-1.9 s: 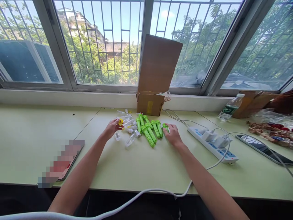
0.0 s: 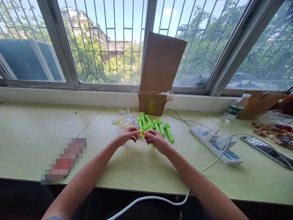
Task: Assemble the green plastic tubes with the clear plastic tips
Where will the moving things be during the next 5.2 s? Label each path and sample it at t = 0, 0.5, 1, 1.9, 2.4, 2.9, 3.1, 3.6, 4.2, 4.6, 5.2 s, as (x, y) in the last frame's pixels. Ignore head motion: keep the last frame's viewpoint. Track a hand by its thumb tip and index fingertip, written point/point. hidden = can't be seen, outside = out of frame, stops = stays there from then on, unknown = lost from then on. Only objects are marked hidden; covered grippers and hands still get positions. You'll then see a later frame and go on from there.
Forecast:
yellow plastic rings: (141, 134) (143, 133) (146, 134) (143, 132) (143, 133) (144, 131) (147, 135) (149, 131) stops
yellow plastic ring: hidden hidden hidden hidden hidden hidden hidden hidden hidden (134, 119) (145, 131)
left hand: (141, 132)/(141, 135) (143, 134)/(142, 134) (146, 138)/(145, 137) (144, 136)/(140, 131) (142, 136)/(145, 134) (144, 134)/(147, 130) (147, 137)/(151, 131) (129, 125)/(130, 126) (134, 124)/(134, 125) (137, 120)/(134, 120) (145, 131)/(145, 131)
right hand: (145, 134)/(144, 136) (146, 133)/(146, 135) (148, 132)/(146, 134) (145, 135)/(145, 134) (145, 134)/(145, 134) (147, 132)/(146, 133) (148, 132)/(147, 133) (148, 134)/(150, 133) (149, 134)/(151, 133) (148, 134)/(151, 133) (148, 133)/(149, 133)

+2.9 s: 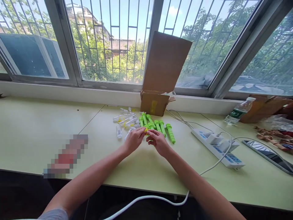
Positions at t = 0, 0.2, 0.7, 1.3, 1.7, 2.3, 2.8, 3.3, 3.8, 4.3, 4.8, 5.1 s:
yellow plastic ring: hidden hidden hidden hidden (136, 118) (146, 130) (146, 131) hidden hidden hidden hidden hidden
yellow plastic ring: hidden hidden hidden hidden hidden (121, 121) (121, 121) (121, 121) (126, 121) (131, 120) (148, 129) hidden
left hand: (145, 133)/(148, 130) (149, 137)/(152, 131) (131, 124)/(132, 125) (136, 123)/(135, 124) (139, 119)/(136, 119) (146, 131)/(146, 131) (146, 133)/(148, 132) (138, 123)/(139, 124) (124, 125)/(123, 125) (132, 121)/(131, 122) (147, 132)/(146, 132) (151, 137)/(150, 135)

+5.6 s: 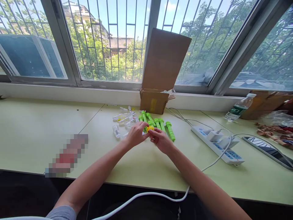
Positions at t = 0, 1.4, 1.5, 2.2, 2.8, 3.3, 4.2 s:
left hand: (150, 133)/(149, 128) (151, 133)/(150, 129) (151, 133)/(151, 130) (153, 138)/(154, 129) (151, 138)/(154, 132) (123, 115)/(123, 114) (118, 118)/(118, 119)

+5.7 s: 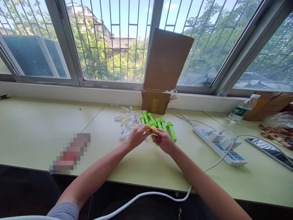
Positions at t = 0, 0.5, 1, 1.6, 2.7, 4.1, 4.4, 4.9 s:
left hand: (152, 132)/(151, 130) (150, 132)/(153, 127) (152, 133)/(153, 128) (153, 134)/(154, 128) (122, 117)/(122, 116) (149, 128)/(150, 126) (153, 133)/(155, 131) (153, 131)/(152, 129)

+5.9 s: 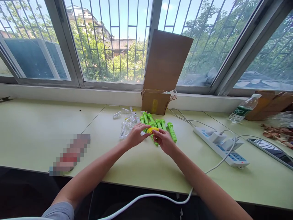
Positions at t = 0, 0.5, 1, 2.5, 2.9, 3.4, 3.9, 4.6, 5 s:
yellow plastic ring: hidden hidden hidden hidden (123, 119) (124, 118) (143, 122) hidden hidden
left hand: (151, 134)/(152, 129) (151, 136)/(150, 130) (152, 136)/(152, 131) (120, 120)/(124, 119) (124, 122)/(124, 121) (125, 120)/(125, 120) (146, 125)/(146, 120) (149, 119)/(149, 115) (136, 110)/(135, 110)
right hand: (153, 131)/(153, 131) (152, 133)/(151, 133) (152, 134)/(149, 134) (152, 132)/(151, 133) (152, 131)/(151, 132) (150, 132)/(148, 135) (153, 127)/(152, 127) (153, 129)/(152, 132) (149, 132)/(151, 137)

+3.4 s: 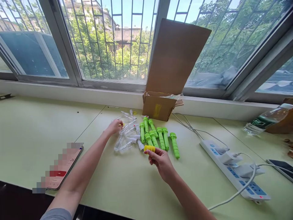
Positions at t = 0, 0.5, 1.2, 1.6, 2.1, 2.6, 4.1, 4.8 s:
yellow plastic rings: (150, 149) (154, 142) (154, 145) (152, 147) (151, 148) (153, 146) (148, 147) (145, 154)
yellow plastic ring: (122, 125) (141, 137) hidden hidden hidden hidden hidden hidden
yellow plastic ring: (135, 113) (135, 113) (135, 113) (136, 113) (137, 113) (138, 113) (143, 145) hidden
left hand: (123, 127)/(123, 127) (144, 141)/(144, 135) (147, 134)/(149, 128) (136, 115)/(135, 114) (134, 114)/(135, 113) (138, 115)/(138, 115) (146, 153)/(147, 146) (149, 161)/(152, 152)
right hand: (147, 152)/(145, 153) (152, 145)/(151, 143) (151, 147)/(151, 149) (147, 150)/(149, 154) (146, 151)/(148, 156) (148, 150)/(150, 154) (146, 151)/(147, 149) (143, 158)/(146, 157)

